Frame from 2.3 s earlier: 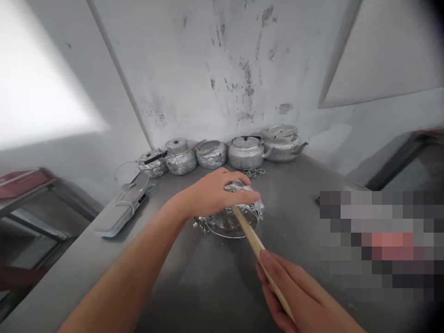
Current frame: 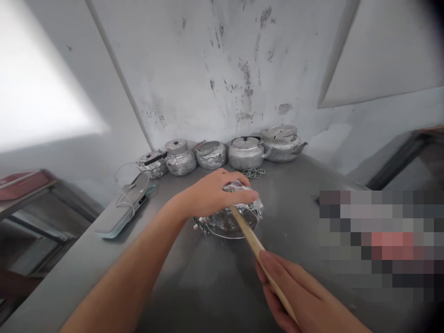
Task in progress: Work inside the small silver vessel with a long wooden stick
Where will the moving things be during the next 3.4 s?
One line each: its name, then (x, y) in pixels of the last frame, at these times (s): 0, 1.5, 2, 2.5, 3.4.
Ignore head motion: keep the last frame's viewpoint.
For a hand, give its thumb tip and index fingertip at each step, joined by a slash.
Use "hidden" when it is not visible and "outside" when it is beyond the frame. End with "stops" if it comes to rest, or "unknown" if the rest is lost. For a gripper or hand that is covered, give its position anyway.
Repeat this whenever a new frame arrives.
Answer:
left hand: (260, 194)/(252, 188) (259, 194)/(252, 188) (259, 194)/(252, 188) (260, 194)/(253, 188) (265, 191)/(243, 171)
right hand: (257, 250)/(259, 286) (255, 251)/(252, 285) (256, 250)/(262, 288) (256, 251)/(257, 287) (262, 249)/(270, 283)

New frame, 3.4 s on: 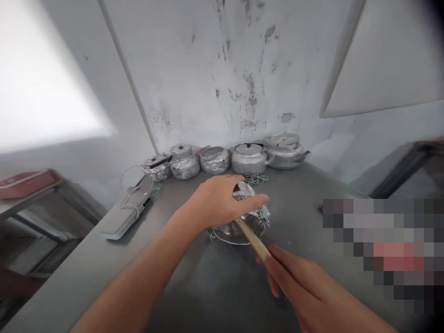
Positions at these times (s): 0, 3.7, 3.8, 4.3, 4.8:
right hand: (266, 256)/(273, 291) (256, 262)/(265, 294) (258, 261)/(267, 296) (256, 260)/(262, 291) unknown

